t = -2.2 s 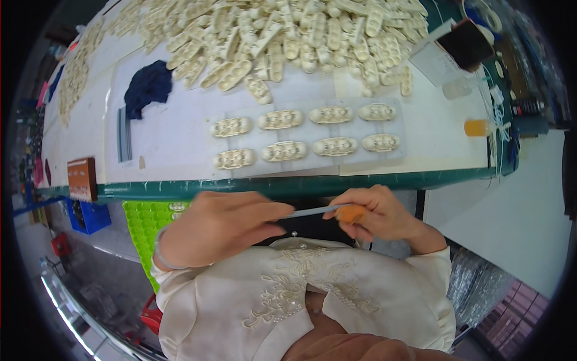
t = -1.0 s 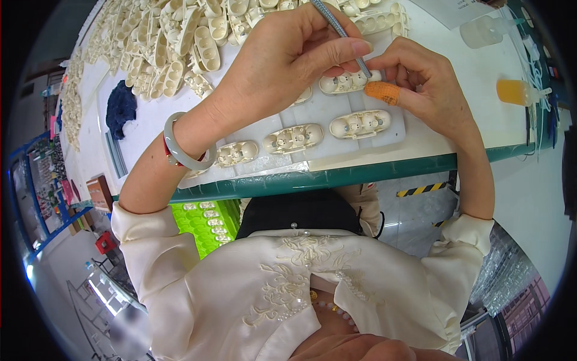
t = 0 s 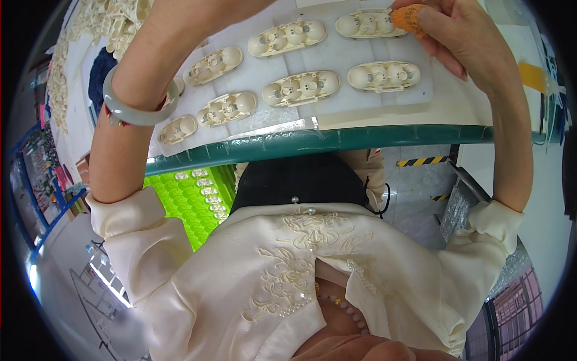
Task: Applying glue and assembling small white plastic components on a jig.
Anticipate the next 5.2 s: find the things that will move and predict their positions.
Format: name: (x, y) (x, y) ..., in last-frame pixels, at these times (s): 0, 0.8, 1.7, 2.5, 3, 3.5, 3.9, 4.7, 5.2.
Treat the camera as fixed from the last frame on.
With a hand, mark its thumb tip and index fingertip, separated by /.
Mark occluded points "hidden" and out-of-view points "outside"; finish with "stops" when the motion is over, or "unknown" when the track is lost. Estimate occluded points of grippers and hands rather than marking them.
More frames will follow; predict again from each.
thin gray ribbed strip: hidden hidden outside outside (295, 2) (250, 5) (250, 4) (256, 15) (263, 10)
left hand: outside (370, 16)/(373, 2) (308, 15)/(296, 5) (295, 18)/(291, 6) (301, 27)/(297, 10) (261, 14)/(252, 8) (265, 14)/(256, 12) (270, 35)/(262, 24) (270, 41)/(260, 23)
right hand: (398, 15)/(401, 21) (407, 10)/(402, 10) (391, 14)/(380, 10) (386, 14)/(377, 9) (327, 19)/(329, 26) (317, 21)/(330, 28) (311, 18)/(324, 20) (298, 23)/(300, 27) (303, 22)/(302, 27)

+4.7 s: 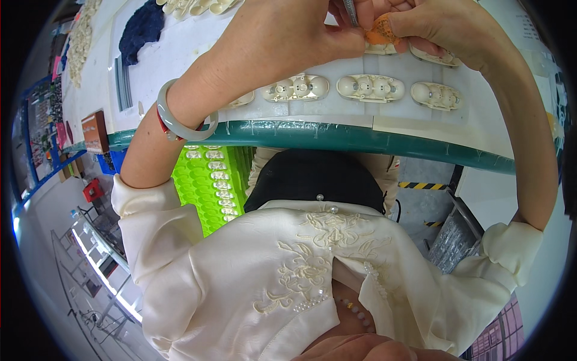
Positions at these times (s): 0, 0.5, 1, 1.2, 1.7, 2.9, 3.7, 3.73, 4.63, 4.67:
thin gray ribbed strip: (351, 12) (358, 10) (287, 7) (252, 10) (278, 7) (277, 13) hidden hidden (263, 20) (264, 20)
left hand: (357, 34)/(355, 22) (355, 39)/(353, 21) outside (288, 30)/(284, 3) (297, 29)/(291, 21) (294, 32)/(291, 25) outside outside (274, 42)/(271, 33) (273, 43)/(270, 33)
right hand: (376, 32)/(373, 36) (381, 33)/(377, 37) (373, 34)/(379, 36) (386, 27)/(382, 30) (403, 28)/(390, 29) (328, 28)/(329, 36) (311, 27)/(321, 37) (311, 28)/(321, 38) (321, 25)/(331, 32) (318, 24)/(326, 30)

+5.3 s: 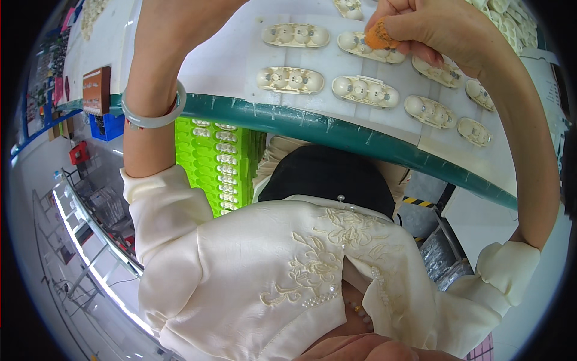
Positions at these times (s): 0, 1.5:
left hand: outside (301, 32)/(299, 21)
right hand: (376, 36)/(380, 45) (299, 20)/(299, 27)

